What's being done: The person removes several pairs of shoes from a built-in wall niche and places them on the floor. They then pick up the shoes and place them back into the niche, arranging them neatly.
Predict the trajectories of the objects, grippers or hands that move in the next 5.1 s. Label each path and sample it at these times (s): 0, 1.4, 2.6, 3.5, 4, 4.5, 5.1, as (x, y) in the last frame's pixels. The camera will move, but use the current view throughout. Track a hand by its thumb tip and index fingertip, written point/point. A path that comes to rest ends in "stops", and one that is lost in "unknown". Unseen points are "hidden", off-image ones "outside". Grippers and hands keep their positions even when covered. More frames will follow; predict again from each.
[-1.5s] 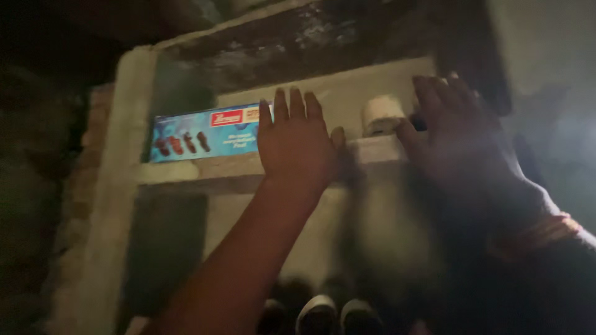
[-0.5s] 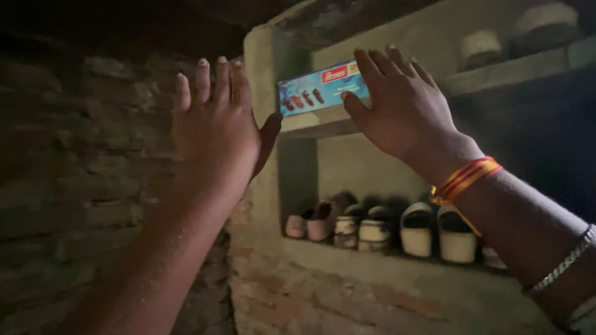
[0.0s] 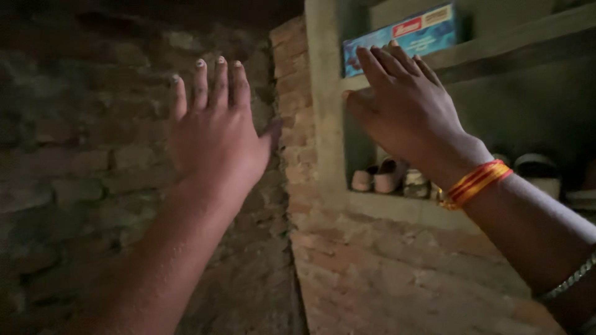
left hand: (280, 121)/(235, 57) (175, 299)/(129, 264) outside outside outside outside outside
right hand: (352, 98)/(365, 46) (225, 251)/(229, 211) outside outside outside outside outside

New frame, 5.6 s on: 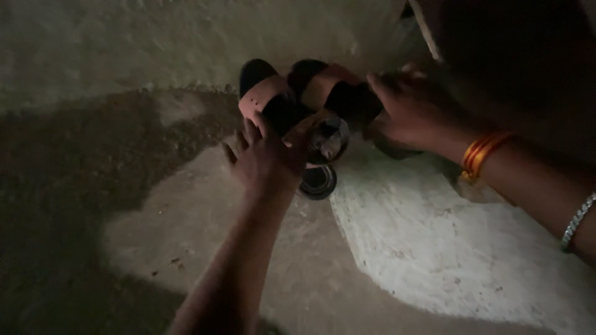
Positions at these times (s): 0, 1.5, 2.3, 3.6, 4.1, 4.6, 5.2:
black sandal with pink straps: (284, 123) (277, 110) hidden hidden hidden hidden hidden
black sandal with pink straps: (349, 100) (354, 81) outside hidden hidden hidden hidden
left hand: (308, 128)/(252, 101) (319, 141)/(264, 143) outside unknown
right hand: (373, 132)/(378, 78) (389, 116)/(389, 85) outside unknown

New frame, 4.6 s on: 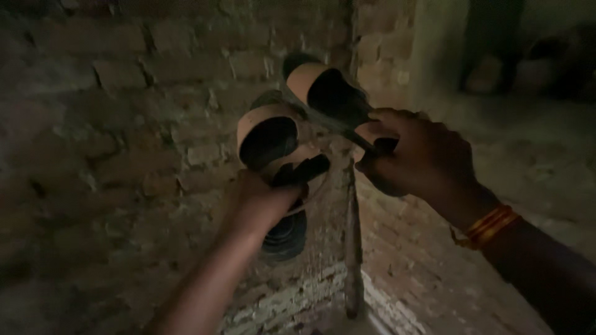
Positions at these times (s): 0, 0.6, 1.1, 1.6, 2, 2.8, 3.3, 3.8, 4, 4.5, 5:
black sandal with pink straps: (277, 167) (333, 41) outside outside outside outside outside outside outside outside outside
black sandal with pink straps: (343, 114) outside outside outside outside hidden hidden hidden hidden hidden hidden
left hand: (299, 191)/(281, 197) (351, 70)/(334, 76) outside outside outside outside outside outside outside outside outside
right hand: (358, 168)/(378, 113) (471, 37)/outside outside outside outside unknown

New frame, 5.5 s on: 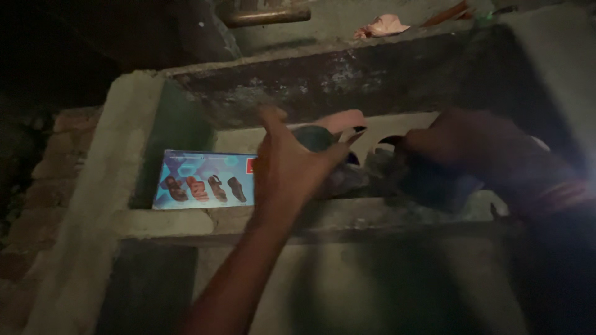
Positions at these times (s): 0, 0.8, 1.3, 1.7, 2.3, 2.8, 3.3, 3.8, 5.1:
black sandal with pink straps: (331, 147) (345, 161) (338, 154) (341, 167) (343, 167) (346, 164) (342, 168) stops
black sandal with pink straps: (419, 175) (388, 179) (370, 179) (378, 176) (391, 171) (384, 168) (391, 173) stops
left hand: (350, 154)/(286, 113) (357, 171)/(328, 135) (348, 149)/(328, 144) (342, 161)/(317, 147) (352, 171)/(320, 145) (364, 173)/(336, 145) (362, 161)/(333, 135) (360, 175)/(329, 138) (334, 243)/(299, 153)
right hand: (412, 154)/(413, 153) (366, 150)/(400, 150) (372, 117)/(386, 114) (385, 130)/(393, 116) (365, 173)/(383, 145) (367, 171)/(386, 150) (374, 159)/(398, 124) (397, 163)/(417, 121) (433, 225)/(458, 149)

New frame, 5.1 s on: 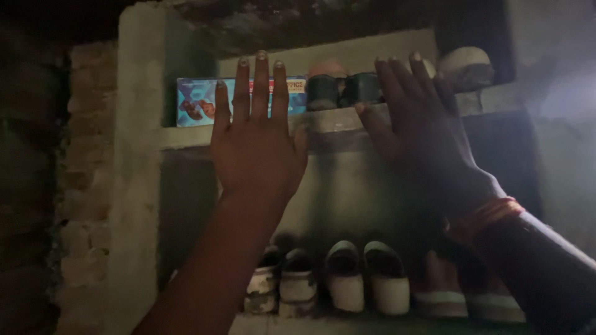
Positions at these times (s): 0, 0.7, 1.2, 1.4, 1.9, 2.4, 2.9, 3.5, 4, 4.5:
left hand: (302, 128)/(275, 66) (251, 191)/(203, 111) (195, 242)/(140, 152) (171, 261)/(107, 169) (158, 276)/(102, 184) (190, 212)/(131, 114) (215, 170)/(155, 82) (234, 183)/(182, 105) (225, 212)/(180, 140) (215, 228)/(173, 163)
right hand: (362, 110)/(386, 58) (317, 178)/(348, 117) (316, 222)/(352, 135) (327, 233)/(369, 138) (323, 227)/(368, 124) (317, 147)/(352, 56) (321, 120)/(363, 17) (347, 140)/(382, 53) (363, 172)/(393, 100) (338, 210)/(365, 142)

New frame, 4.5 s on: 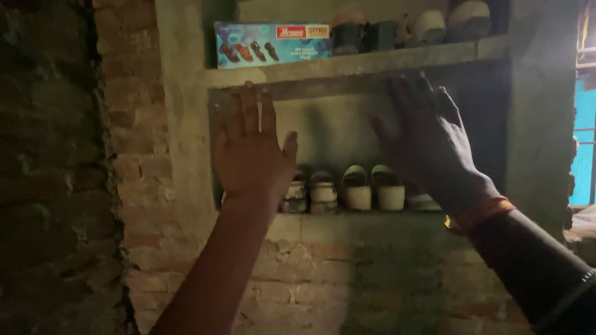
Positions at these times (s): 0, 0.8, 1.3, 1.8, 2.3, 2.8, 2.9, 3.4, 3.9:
left hand: (291, 135)/(263, 92) (233, 182)/(206, 140) (231, 207)/(207, 164) (308, 220)/(283, 173) (352, 194)/(325, 153) (308, 178)/(277, 141) (298, 176)/(263, 141) (284, 173)/(252, 124) (281, 181)/(243, 148)
right hand: (374, 120)/(393, 77) (317, 169)/(338, 127) (298, 197)/(328, 155) (395, 199)/(422, 151) (437, 173)/(456, 130) (389, 175)/(400, 135) (379, 174)/(391, 132) (381, 155)/(395, 108) (404, 174)/(406, 128)

